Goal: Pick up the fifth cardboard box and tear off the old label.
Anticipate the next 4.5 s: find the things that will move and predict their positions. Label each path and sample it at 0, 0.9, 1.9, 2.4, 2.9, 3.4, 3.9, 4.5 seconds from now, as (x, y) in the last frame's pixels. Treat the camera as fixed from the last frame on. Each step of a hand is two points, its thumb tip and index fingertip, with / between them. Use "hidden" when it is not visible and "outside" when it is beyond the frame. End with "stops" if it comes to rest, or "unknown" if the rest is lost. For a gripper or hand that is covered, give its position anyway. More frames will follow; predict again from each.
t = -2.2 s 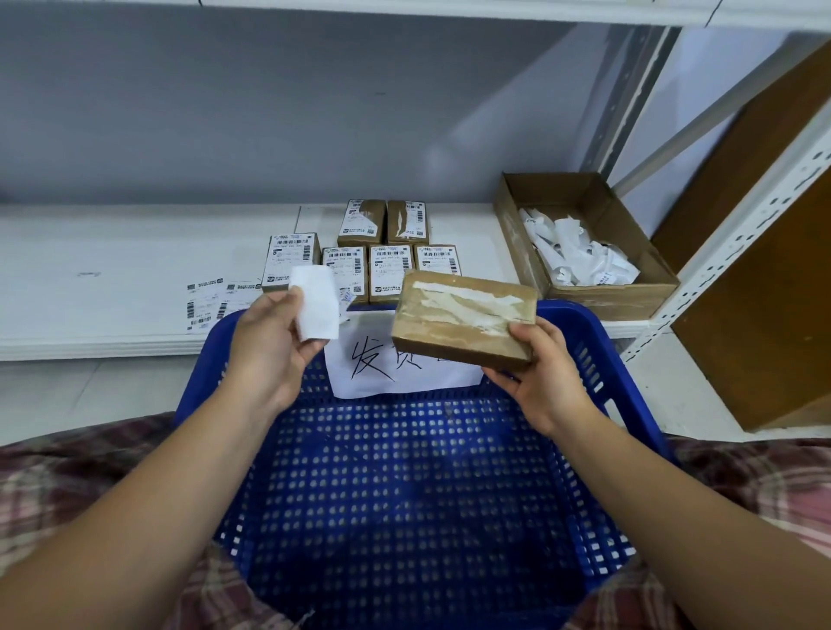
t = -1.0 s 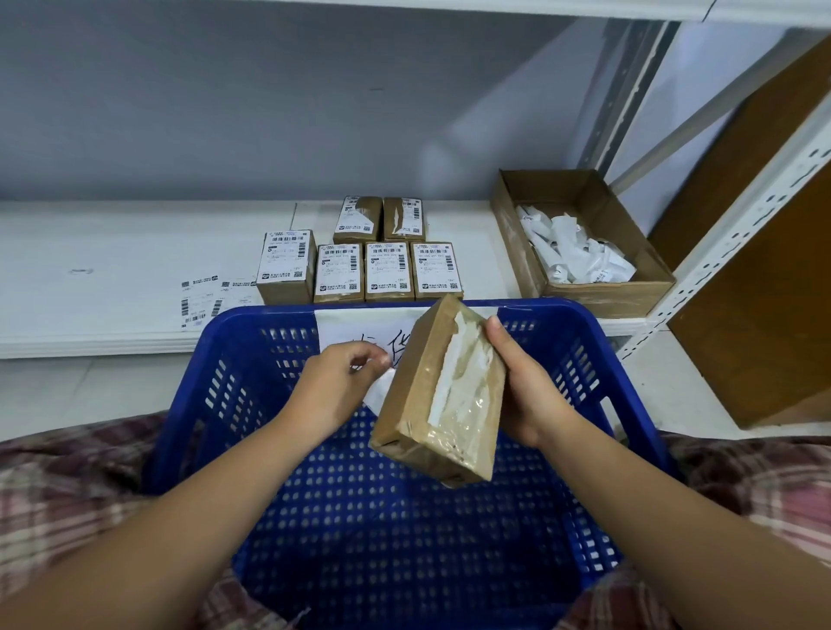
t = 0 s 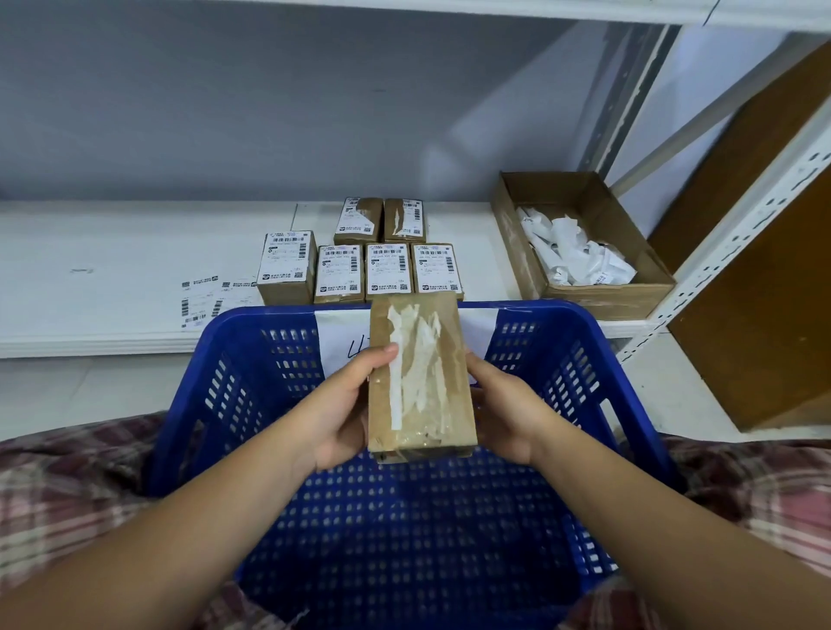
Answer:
taped cardboard box with label residue: (418, 377) (426, 359) (407, 273) (410, 274) (413, 262) (416, 258) (413, 264) (413, 264)
torn old white label: hidden hidden (467, 295) (460, 294) (456, 299) (471, 290) (467, 275) (466, 283)
left hand: (401, 352)/(424, 363) (403, 337)/(433, 350) (388, 247)/(380, 276) (421, 258)/(406, 253) (424, 287)/(416, 272) (439, 296)/(423, 265) (456, 272)/(461, 263) (466, 277)/(464, 265)
right hand: (455, 348)/(433, 366) (444, 383)/(441, 384) (489, 292)/(478, 306) (468, 292)/(466, 285) (479, 295)/(489, 289) (478, 297)/(485, 291) (479, 280)/(484, 265) (472, 279)/(467, 264)

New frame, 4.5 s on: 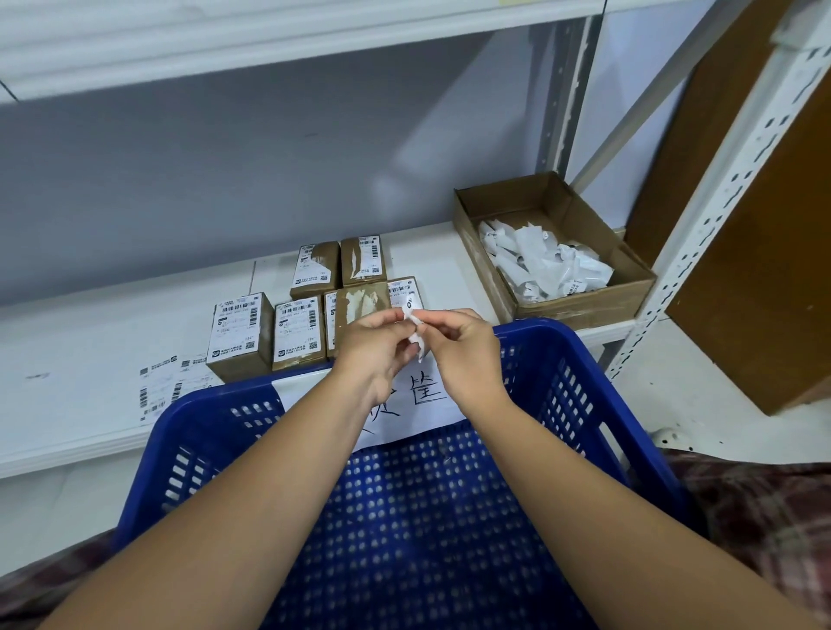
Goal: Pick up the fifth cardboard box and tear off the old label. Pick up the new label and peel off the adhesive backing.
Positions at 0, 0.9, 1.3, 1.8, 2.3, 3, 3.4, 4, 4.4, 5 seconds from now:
torn old white label: (415, 330) (421, 318) (500, 277) hidden hidden hidden hidden hidden hidden hidden
new printed shipping label: (195, 375) (195, 375) (195, 375) (195, 375) (195, 375) (195, 375) (195, 375) (195, 375) (188, 371) (174, 287)
left hand: (414, 324)/(411, 311) (404, 305)/(403, 297) (449, 308)/(423, 287) (448, 333)/(458, 327) (441, 344)/(454, 346) (341, 325)/(346, 316) (201, 360)/(210, 353) (197, 386)/(157, 394) (184, 393)/(174, 391) (203, 315)/(202, 297)
right hand: (421, 325)/(413, 309) (436, 311)/(427, 316) (517, 288)/(513, 285) (514, 302)/(538, 296) (509, 295)/(528, 289) (364, 319)/(358, 320) (262, 333)/(250, 337) (214, 350)/(206, 355) (211, 355)/(206, 362) (223, 325)/(243, 322)

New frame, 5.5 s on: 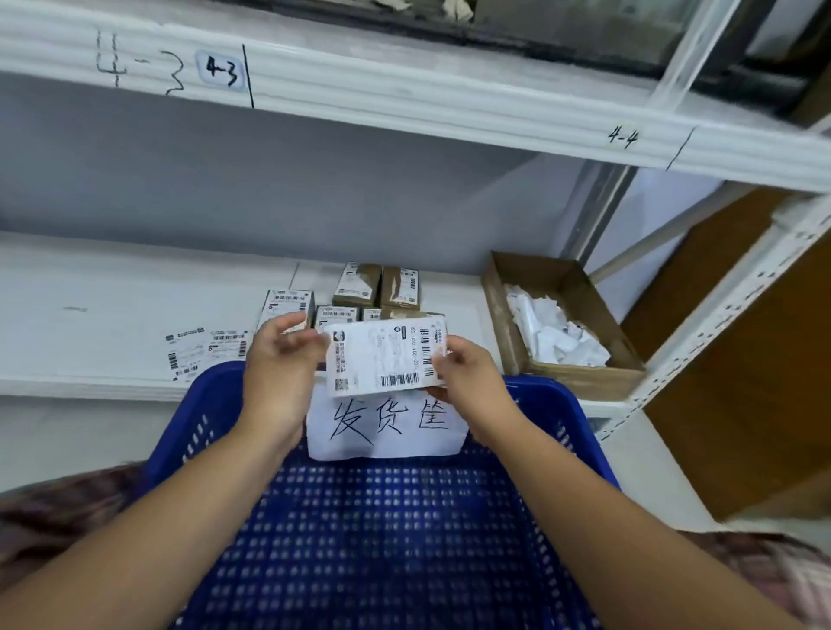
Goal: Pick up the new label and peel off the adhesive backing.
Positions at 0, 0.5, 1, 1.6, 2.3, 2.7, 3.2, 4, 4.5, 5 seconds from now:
new printed shipping label: (386, 356) (439, 477) (441, 481) (438, 505) (444, 508) (443, 500) (426, 466) (391, 413) (410, 431) (433, 419)
left hand: (326, 331)/(313, 313) (411, 412)/(420, 409) (425, 408)/(431, 416) (418, 423)/(425, 432) (418, 442)/(422, 450) (418, 448)/(424, 458) (410, 433)/(421, 440) (417, 428)/(422, 447) (398, 421)/(410, 437) (346, 392)/(361, 394)
right hand: (435, 356)/(412, 349) (434, 416)/(434, 402) (430, 424)/(430, 414) (414, 448)/(427, 444) (413, 453)/(421, 454) (417, 454)/(414, 457) (430, 432)/(438, 428) (417, 443)/(405, 456) (436, 435)/(423, 452) (468, 419)/(454, 428)

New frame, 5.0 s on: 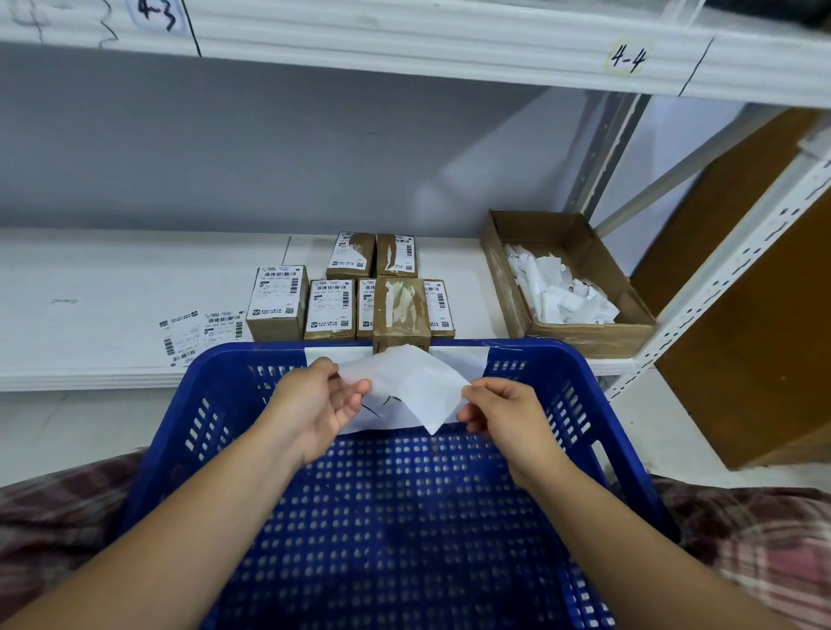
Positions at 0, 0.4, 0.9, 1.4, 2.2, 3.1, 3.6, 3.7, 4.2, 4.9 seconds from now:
new printed shipping label: (431, 388) (442, 385) (497, 360) (434, 416) (403, 371) (435, 321) (448, 312) (448, 316) (452, 334) (435, 325)
white label backing sheet: (367, 374) (356, 371) (349, 415) (368, 485) (385, 464) (523, 328) (568, 278) (565, 287) (589, 305) (589, 305)
left hand: (339, 367)/(354, 368) (321, 316)/(340, 340) (342, 377)/(369, 368) (428, 408)/(406, 376) (388, 376)/(391, 374) (408, 307)/(415, 302) (424, 297)/(431, 291) (424, 300)/(433, 295) (426, 315)/(435, 310) (410, 307)/(418, 303)
right hand: (468, 386)/(453, 396) (496, 375)/(476, 382) (518, 363)/(506, 350) (454, 391)/(455, 399) (376, 467)/(384, 409) (539, 324)/(539, 309) (578, 290)/(583, 266) (574, 292)/(581, 272) (534, 304)/(543, 309) (512, 280)/(505, 280)

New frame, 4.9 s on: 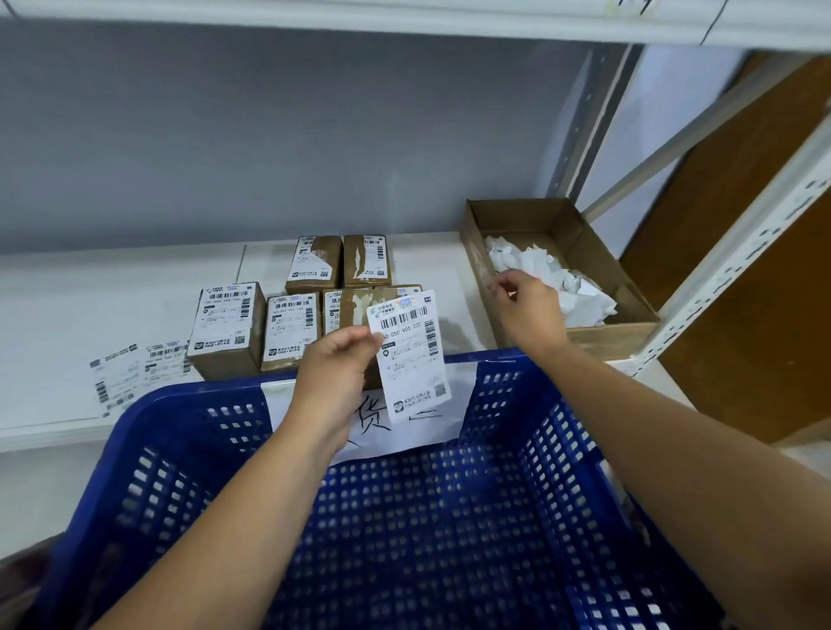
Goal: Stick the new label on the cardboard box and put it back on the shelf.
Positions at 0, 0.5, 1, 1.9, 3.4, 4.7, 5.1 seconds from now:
taped cardboard box with label residue: (360, 312) (360, 312) (360, 312) (361, 379) (372, 466) (374, 471) (380, 471)
new printed shipping label: (410, 355) (410, 351) (437, 313) (405, 346) (393, 456) stops
left hand: (377, 335)/(387, 329) (371, 324)/(372, 317) (338, 321)/(343, 327) (351, 376)/(303, 314) (343, 460)/(328, 388) (360, 477)/(334, 394) (364, 479)/(330, 391)
right hand: (499, 285)/(491, 285) (422, 354)/(422, 353) (448, 326)/(442, 326) (429, 352)/(410, 351) (423, 451)/(406, 464) stops

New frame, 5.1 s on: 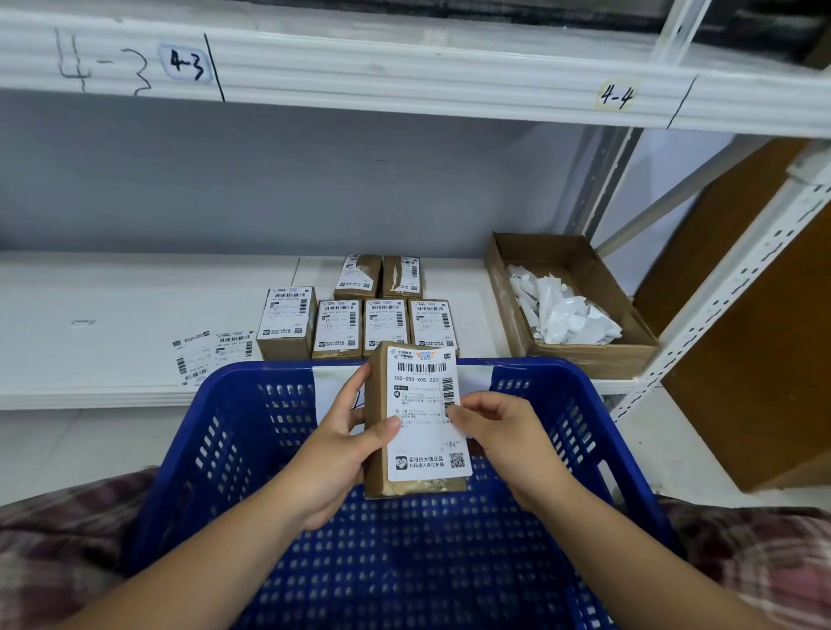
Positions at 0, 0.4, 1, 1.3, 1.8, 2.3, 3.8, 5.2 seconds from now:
taped cardboard box with label residue: (413, 422) (413, 423) (402, 417) (410, 414) (421, 427) (425, 432) (421, 421) (390, 473)
new printed shipping label: (427, 413) (422, 412) (409, 404) (410, 399) (421, 411) (427, 424) (421, 409) (390, 469)
left hand: (403, 422)/(381, 359) (402, 420)/(378, 364) (387, 410)/(371, 363) (387, 407)/(377, 363) (397, 418)/(397, 373) (404, 431)/(398, 376) (411, 480)/(401, 401) (361, 378)/(380, 394)
right hand: (448, 409)/(438, 417) (433, 421)/(437, 402) (415, 432)/(431, 370) (432, 407)/(428, 381) (444, 407)/(435, 372) (437, 398)/(463, 330) (430, 441)/(429, 368) (394, 473)/(405, 382)

